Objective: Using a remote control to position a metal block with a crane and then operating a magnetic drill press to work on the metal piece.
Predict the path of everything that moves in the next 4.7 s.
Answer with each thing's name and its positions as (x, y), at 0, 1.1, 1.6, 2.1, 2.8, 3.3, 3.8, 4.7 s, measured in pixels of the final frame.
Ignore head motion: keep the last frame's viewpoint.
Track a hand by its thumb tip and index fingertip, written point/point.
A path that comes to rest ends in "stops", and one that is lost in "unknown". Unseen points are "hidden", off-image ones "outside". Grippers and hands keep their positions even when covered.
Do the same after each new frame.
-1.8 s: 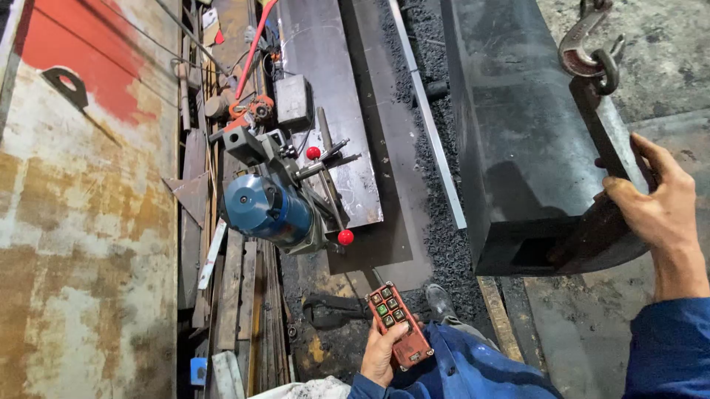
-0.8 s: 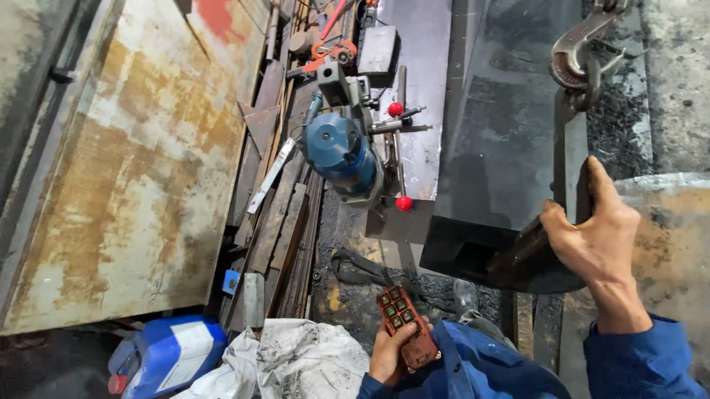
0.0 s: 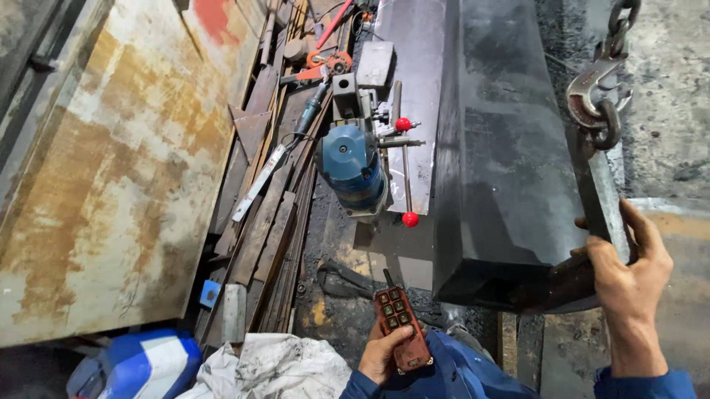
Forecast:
red crane remote control: (402, 327) (437, 303) (458, 270) (449, 287) (444, 323) (438, 325) (425, 327) (432, 324)
long dark metal block: (505, 155) hidden hidden (617, 205) (565, 188) (542, 175) (506, 170) (498, 190)
steel lifting clamp on chain hook: (599, 199) hidden hidden outside (633, 215) (588, 213) (535, 207) (550, 227)
left hand: (406, 328)/(405, 312) (445, 304)/(440, 284) (467, 276)/(458, 246) (453, 271)/(454, 261) (446, 306)/(445, 296) (442, 308)/(441, 296) (426, 310)/(429, 304) (430, 307)/(434, 298)

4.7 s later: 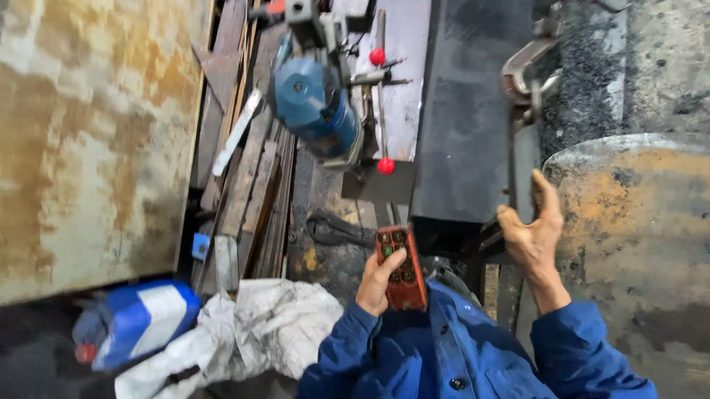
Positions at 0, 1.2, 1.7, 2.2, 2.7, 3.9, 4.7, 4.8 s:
red crane remote control: (401, 267) (402, 238) (417, 239) (418, 244) (410, 252) (397, 270) (402, 262) (401, 261)
long dark metal block: (472, 127) (511, 157) (522, 146) (521, 144) (505, 147) (474, 146) (496, 148) (498, 148)
steel lifting clamp on chain hook: (524, 166) (583, 174) (595, 165) (590, 157) (572, 154) (549, 161) (576, 170) (579, 171)
left hand: (399, 251)/(404, 242) (404, 242)/(402, 213) (427, 250)/(417, 208) (426, 252)/(417, 217) (416, 257)/(408, 226) (403, 274)/(394, 239) (408, 268)/(403, 236) (409, 268)/(404, 236)
right hand: (502, 207)/(530, 171) (566, 218)/(593, 185) (580, 205)/(604, 173) (575, 197)/(601, 165) (557, 195)/(582, 163) (539, 198)/(561, 171) (570, 210)/(588, 183) (572, 210)/(591, 183)

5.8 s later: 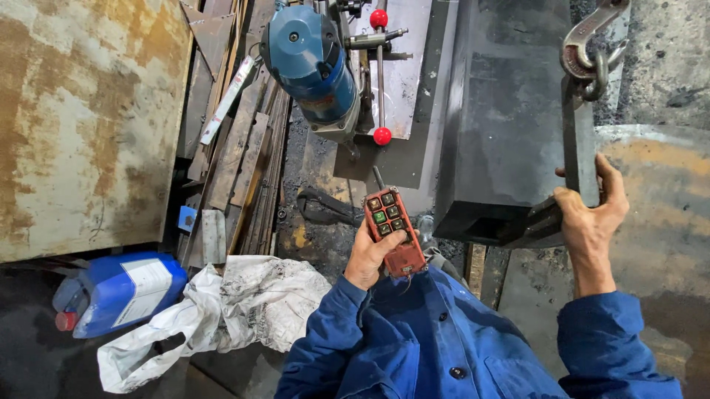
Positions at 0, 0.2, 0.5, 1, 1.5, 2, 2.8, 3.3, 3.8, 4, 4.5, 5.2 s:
red crane remote control: (394, 233) (394, 234) (392, 235) (378, 239) (375, 238) (370, 238) (370, 242) (376, 247) (376, 248) (377, 251) (372, 251) (377, 243)
long dark metal block: (508, 122) (503, 122) (496, 125) (472, 120) (459, 107) (456, 108) (454, 117) (455, 122) (451, 114) (450, 115) (448, 109) (452, 108)
steel lifting clamp on chain hook: (579, 146) (571, 145) (564, 143) (533, 141) (507, 131) (500, 136) (501, 141) (504, 139) (500, 140) (497, 143) (488, 144) (484, 149)
left hand: (401, 235)/(395, 208) (398, 231)/(394, 210) (390, 221)/(396, 213) (376, 224)/(381, 218) (370, 222)/(376, 215) (366, 220)/(373, 216) (366, 225)/(372, 220) (371, 230)/(378, 223) (373, 231)/(377, 222) (373, 232)/(377, 223) (369, 234)/(374, 226) (374, 228)/(380, 223)
right hand: (562, 188)/(590, 158) (553, 185)/(583, 155) (546, 183)/(576, 153) (518, 178)/(544, 151) (492, 165)/(514, 138) (485, 168)/(509, 139) (484, 175)/(508, 144) (486, 175)/(511, 143) (484, 176)/(508, 146) (481, 178)/(505, 148) (473, 178)/(495, 149) (469, 182)/(490, 154)

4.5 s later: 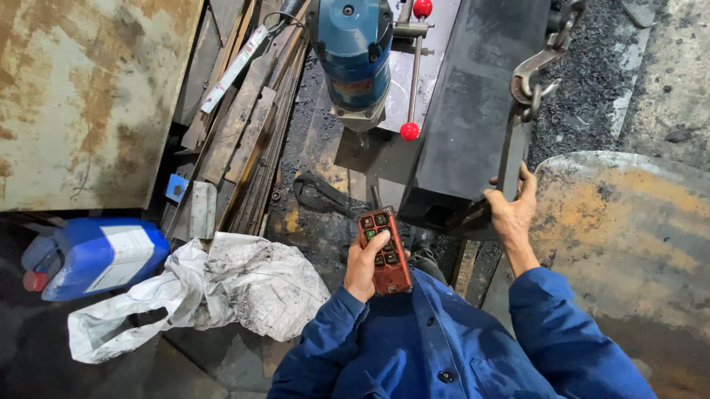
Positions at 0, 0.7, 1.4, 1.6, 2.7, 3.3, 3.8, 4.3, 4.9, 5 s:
red crane remote control: (384, 252) (389, 244) (387, 251) (388, 252) (399, 250) (392, 244) (392, 242) (396, 230) (389, 230) (390, 230)
long dark metal block: (477, 116) (478, 115) (467, 126) (467, 129) (484, 81) (501, 46) (491, 62) (474, 97) (462, 122) (460, 124)
steel lifting clamp on chain hook: (513, 157) (504, 161) (490, 160) (491, 167) (487, 154) (486, 154) (485, 161) (489, 167) (488, 159) (488, 159)
left hand: (384, 234)/(388, 226) (389, 228)/(393, 224) (386, 235)/(389, 230) (388, 236)/(391, 233) (399, 229)/(402, 224) (386, 222)/(391, 222) (388, 212)/(393, 215) (391, 200)/(398, 202) (382, 207)/(388, 206) (385, 208)/(389, 206)
right hand: (492, 190)/(518, 164) (484, 192)/(508, 167) (470, 192)/(495, 168) (471, 197)/(495, 175) (466, 173)/(489, 170) (472, 177)/(483, 179) (472, 182)/(479, 185) (475, 185)/(483, 186) (473, 180)/(479, 180) (473, 181)/(479, 181)

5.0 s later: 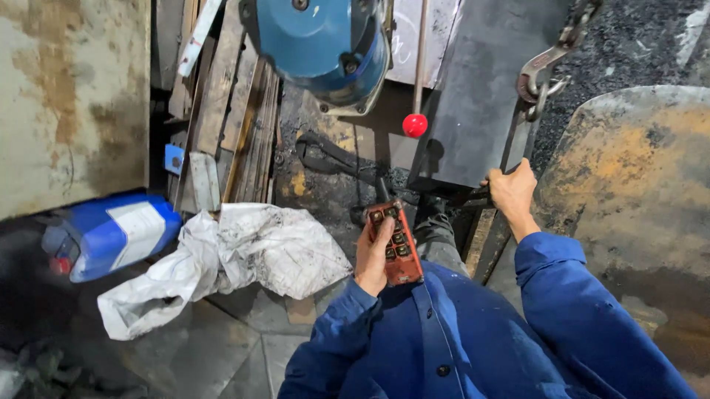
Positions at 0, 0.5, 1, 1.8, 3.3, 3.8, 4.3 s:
red crane remote control: (394, 244) (399, 242) (401, 237) (397, 233) (418, 234) (413, 235) (404, 235)
long dark metal block: (485, 94) (484, 104) (489, 82) (486, 91) (485, 105) (484, 106) (470, 118)
steel lifting clamp on chain hook: (518, 141) (521, 139) (524, 132) (521, 130) (510, 148) (503, 152) (487, 162)
left hand: (388, 220)/(393, 212) (402, 224)/(401, 209) (403, 218)/(400, 203) (399, 214)/(397, 201) (424, 218)/(425, 210) (419, 221)/(419, 216) (409, 221)/(408, 215)
right hand: (496, 169)/(504, 166) (500, 164)/(508, 162) (500, 158)/(509, 157) (500, 157)/(507, 154) (492, 165)/(498, 162) (488, 168)/(496, 164) (472, 174)/(485, 169)

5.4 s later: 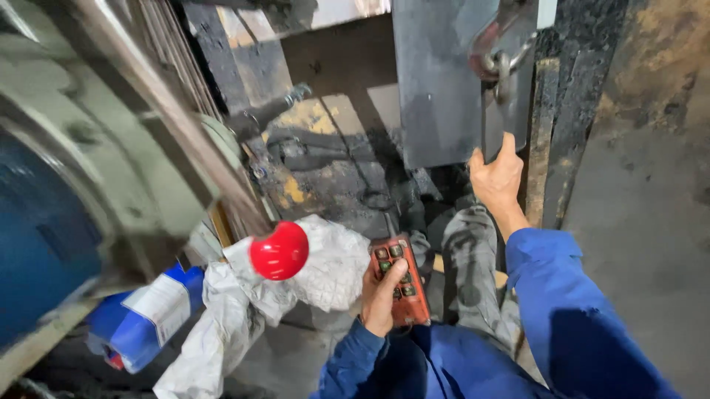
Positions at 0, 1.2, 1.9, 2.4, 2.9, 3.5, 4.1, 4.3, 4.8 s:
red crane remote control: (399, 282) hidden hidden (416, 233) (420, 257) (423, 273) (426, 285) (427, 292) (418, 289)
long dark metal block: (449, 83) outside outside outside outside outside outside outside outside
steel lifting clamp on chain hook: (493, 126) (479, 120) (490, 123) (496, 121) (508, 115) (527, 115) (538, 102) (542, 99) (554, 58)
right hand: (478, 146)/(495, 130) (466, 141)/(484, 130) (476, 142)/(498, 137) (480, 147)/(505, 139) (492, 144)/(521, 135) (508, 150)/(524, 151) (516, 149)/(525, 151) (517, 148)/(528, 155) (524, 116)/(530, 122)

